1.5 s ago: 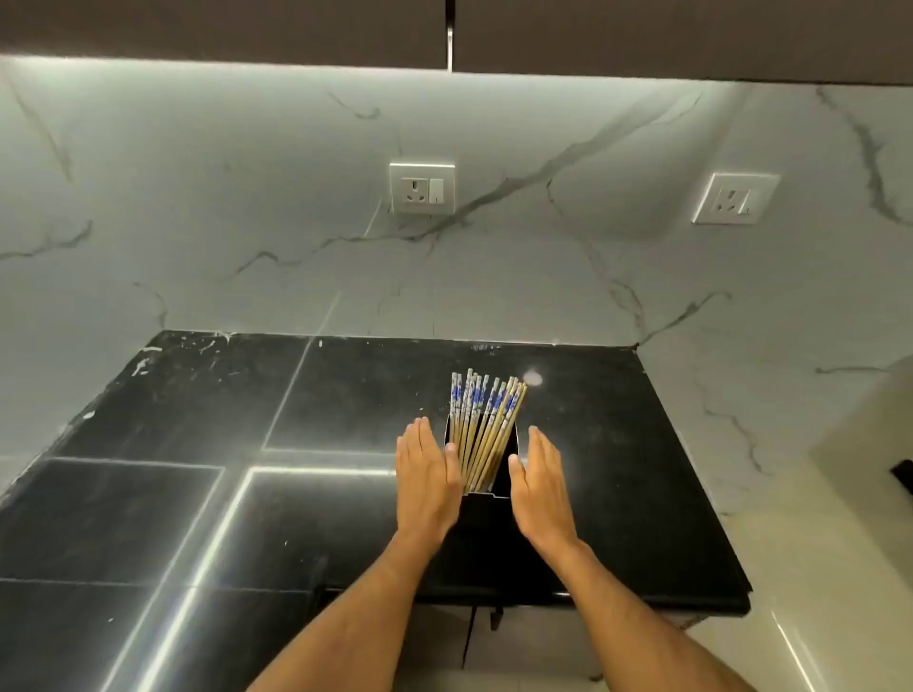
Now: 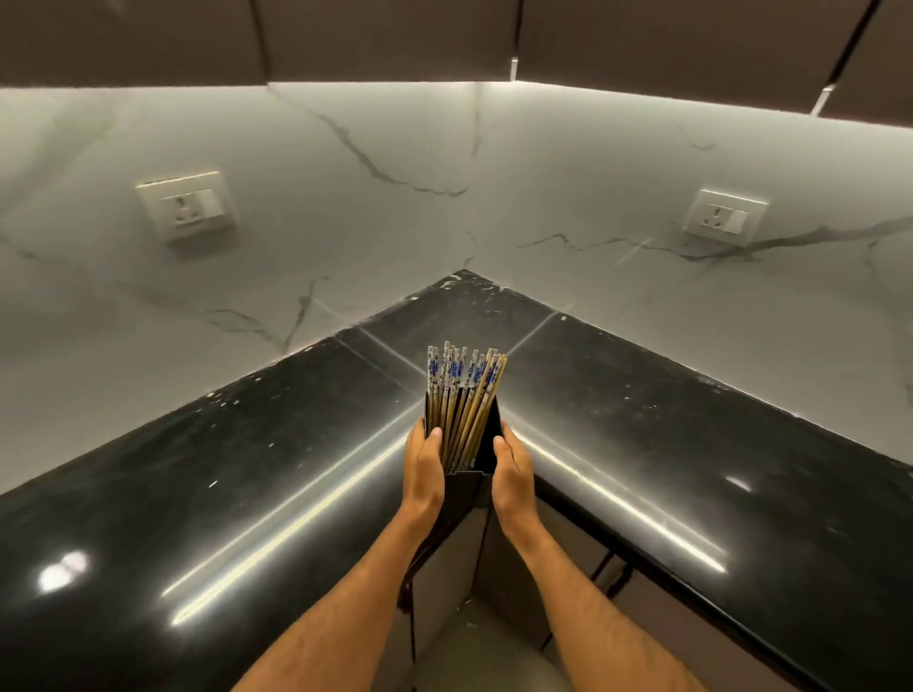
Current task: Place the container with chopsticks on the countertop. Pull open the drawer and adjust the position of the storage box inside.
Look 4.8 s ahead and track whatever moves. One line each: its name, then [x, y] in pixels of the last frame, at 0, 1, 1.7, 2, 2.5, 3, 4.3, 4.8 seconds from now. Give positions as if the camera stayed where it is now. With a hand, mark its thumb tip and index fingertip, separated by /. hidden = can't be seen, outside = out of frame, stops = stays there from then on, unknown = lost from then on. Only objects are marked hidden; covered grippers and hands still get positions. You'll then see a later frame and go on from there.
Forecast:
black chopstick container: [465, 471] outside outside outside outside outside stops
left hand: [438, 433]/[446, 413] outside outside outside outside unknown
right hand: [496, 437]/[482, 410] outside outside outside outside outside outside outside

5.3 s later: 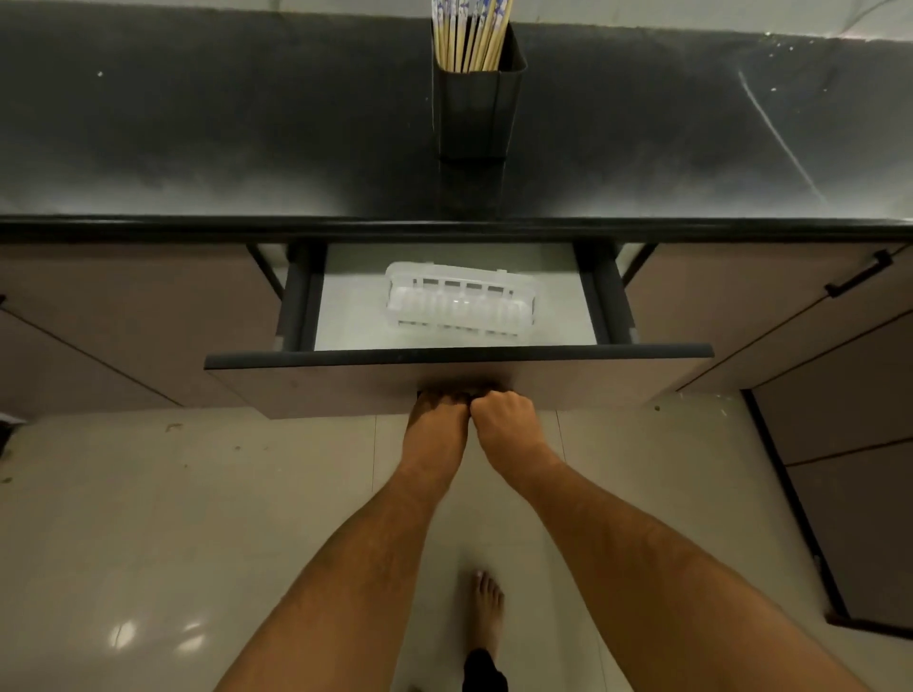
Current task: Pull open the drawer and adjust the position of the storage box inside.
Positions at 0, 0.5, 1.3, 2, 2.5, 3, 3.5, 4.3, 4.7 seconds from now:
brown drawer with white interior and black handle: [456, 331] [459, 383] [459, 391] [472, 302] stops
white plastic storage box: [461, 300] [461, 300] [461, 300] [461, 300] [461, 300] [477, 411] [471, 409] [487, 400] [487, 400]
left hand: [466, 427]/[466, 401] [466, 535]/[471, 487] [476, 588]/[478, 550] [508, 594]/[491, 520] [411, 456]/[386, 396] [392, 400]/[386, 388] [398, 425]/[384, 414] [409, 342]/[390, 318] [448, 141]/[414, 92]
right hand: [474, 417]/[473, 413] [490, 524]/[484, 514] [493, 589]/[482, 564] [553, 585]/[550, 519] [563, 450]/[585, 390] [572, 425]/[572, 384] [556, 420]/[551, 391] [540, 340]/[558, 308] [537, 165]/[566, 113]

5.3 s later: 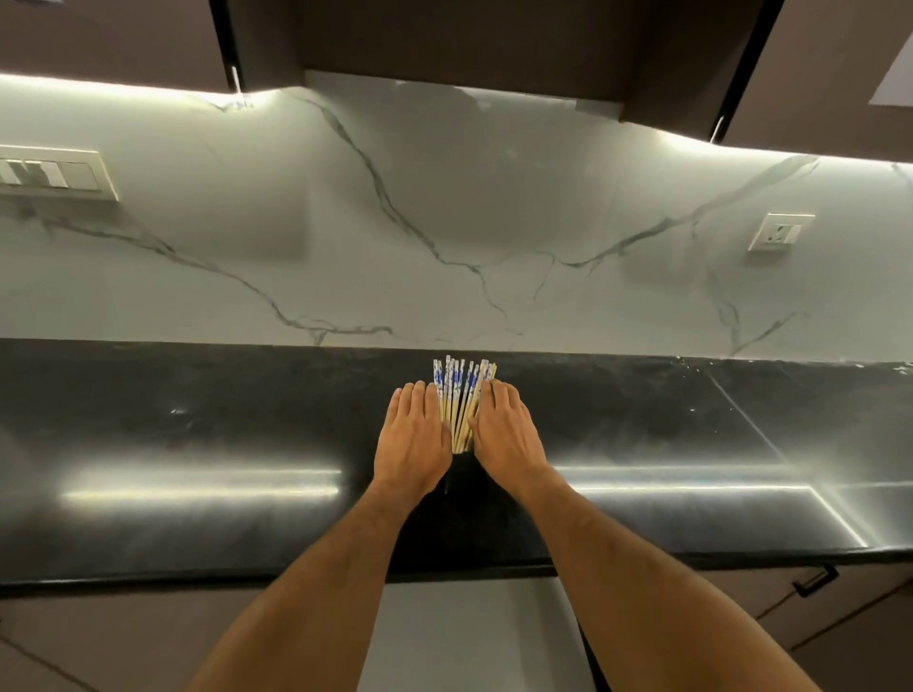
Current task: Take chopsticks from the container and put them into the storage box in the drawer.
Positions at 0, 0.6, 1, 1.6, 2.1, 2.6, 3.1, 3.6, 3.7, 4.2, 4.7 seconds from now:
bunch of wooden chopsticks with blue-patterned tops: hidden hidden hidden hidden [450, 421] [454, 413] [477, 381] [494, 388] [495, 391] [499, 401] [502, 407]
left hand: [443, 418]/[429, 388] [443, 394]/[443, 384] [440, 381]/[447, 392] [441, 390]/[445, 394] [432, 400]/[444, 400] [431, 385]/[432, 378] [485, 381]/[494, 391] [503, 395]/[514, 403] [504, 398]/[515, 406] [506, 410]/[517, 418] [503, 410]/[515, 412]
right hand: [469, 416]/[480, 387] [450, 384]/[446, 384] [451, 382]/[446, 387] [451, 390]/[451, 386] [439, 398]/[440, 390] [442, 388]/[451, 381] [478, 340]/[487, 310] [490, 350]/[510, 297] [490, 352]/[511, 301] [492, 361]/[512, 307] [499, 366]/[520, 316]

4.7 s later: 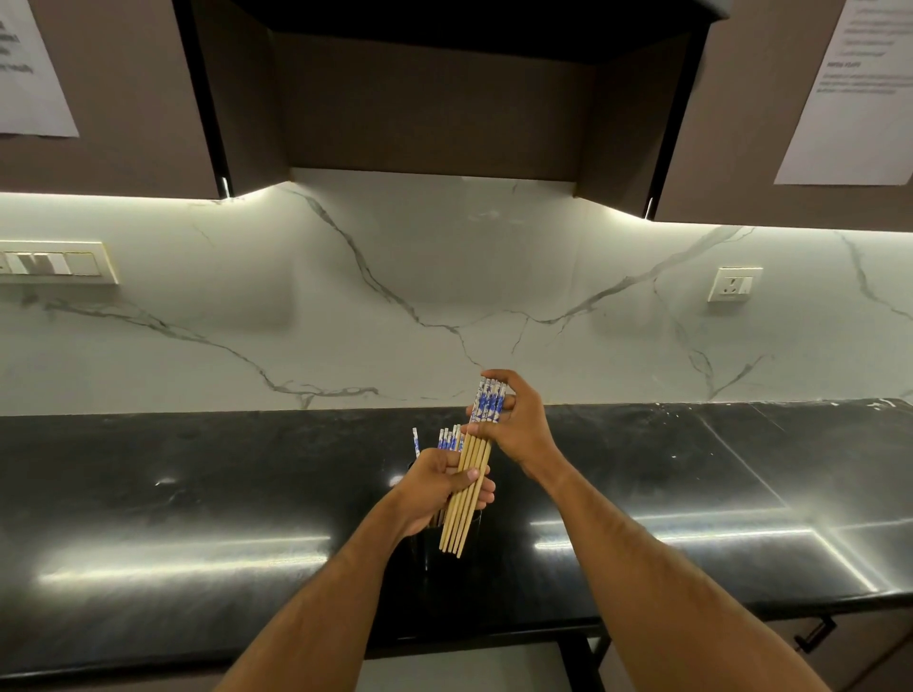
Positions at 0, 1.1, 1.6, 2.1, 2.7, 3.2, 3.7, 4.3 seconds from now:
bunch of wooden chopsticks with blue-patterned tops: [472, 467] [483, 482] [475, 480] [446, 512] [425, 642] outside outside outside
left hand: [474, 470]/[486, 471] [489, 492]/[497, 491] [476, 491]/[480, 490] [448, 527]/[456, 505] [409, 670]/[417, 654] outside outside outside
right hand: [467, 427]/[486, 379] [484, 426]/[486, 422] [496, 430]/[505, 411] [486, 522]/[482, 507] [477, 662]/[470, 656] outside outside outside

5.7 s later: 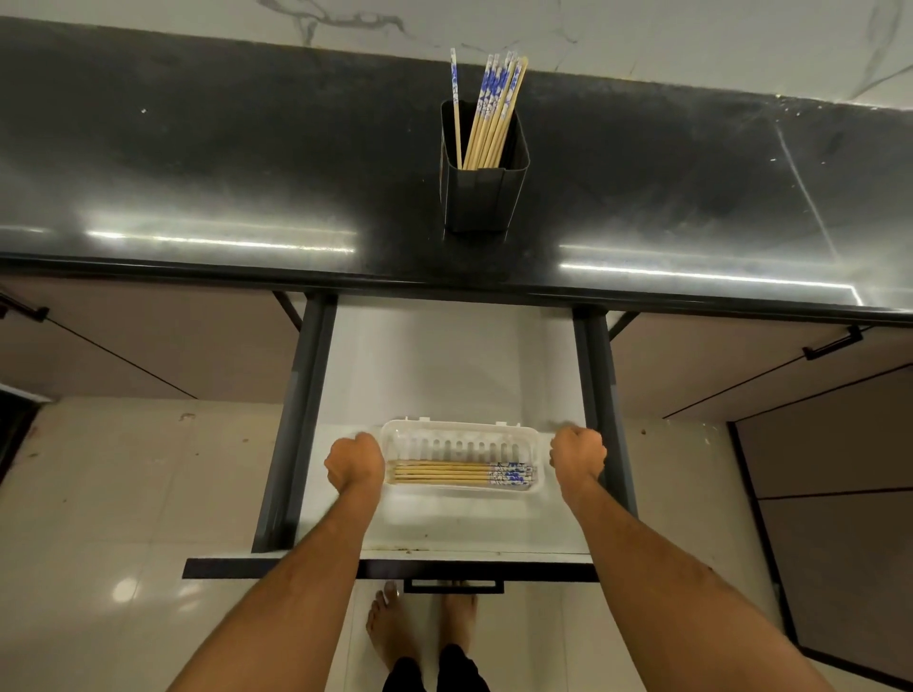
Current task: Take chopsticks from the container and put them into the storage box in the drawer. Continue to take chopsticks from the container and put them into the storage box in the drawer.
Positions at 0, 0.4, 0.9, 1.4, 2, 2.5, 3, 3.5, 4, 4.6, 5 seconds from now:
left hand: [355, 444]/[362, 453] [370, 439]/[382, 456] [372, 439]/[381, 455] [370, 438]/[381, 455] [402, 366]/[390, 351] [453, 202]/[427, 148] [493, 77]/[463, 40] [461, 95]/[456, 80] [462, 81]/[467, 94] [481, 86]/[484, 88] [483, 95]/[487, 79]
right hand: [569, 433]/[556, 436] [551, 432]/[543, 450] [549, 433]/[542, 452] [546, 435]/[540, 452] [506, 373]/[528, 359] [520, 222]/[559, 179] [496, 77]/[528, 39] [481, 88]/[486, 72] [481, 87]/[480, 69] [480, 97]/[506, 60] [481, 100]/[503, 58]

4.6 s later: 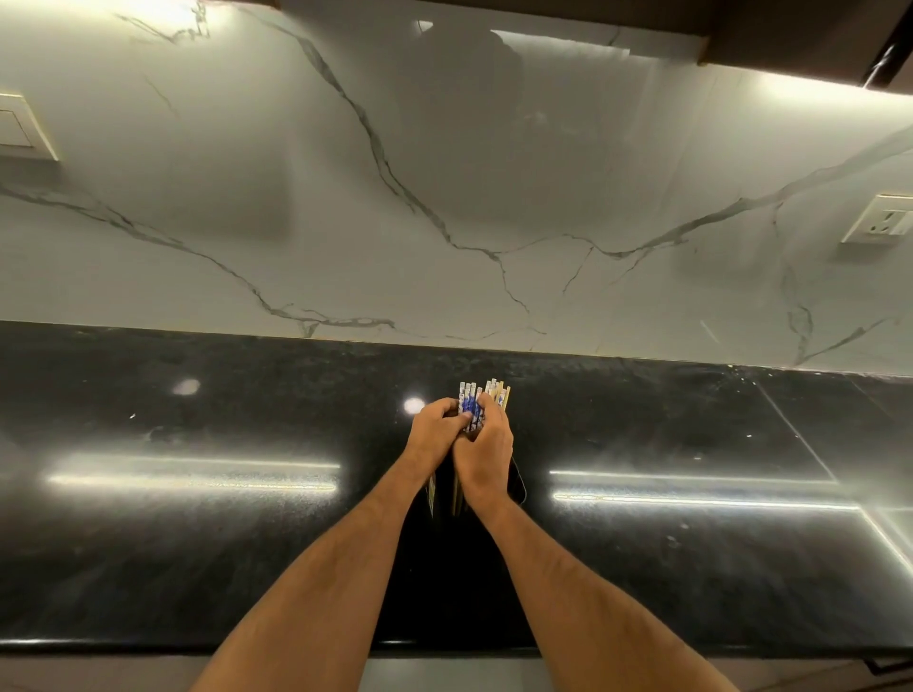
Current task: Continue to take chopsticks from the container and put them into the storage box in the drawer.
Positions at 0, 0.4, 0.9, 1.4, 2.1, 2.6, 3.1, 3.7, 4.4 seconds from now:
bunch of wooden chopsticks with blue-patterned tops: hidden hidden hidden [468, 459] [468, 460] [478, 445] [497, 424] [498, 474] [498, 514]
left hand: [464, 414]/[467, 409] [467, 423]/[469, 403] [467, 418]/[467, 409] [464, 421]/[466, 418] [466, 424]/[462, 418] [463, 404]/[457, 390] [503, 417]/[513, 420] [508, 465]/[522, 460] [506, 532]/[504, 520]
right hand: [464, 428]/[486, 394] [465, 431]/[484, 393] [467, 424]/[479, 397] [461, 427]/[464, 411] [459, 433]/[466, 418] [471, 401]/[487, 374] [500, 375]/[525, 312] [506, 415]/[532, 346] [534, 474]/[599, 404]

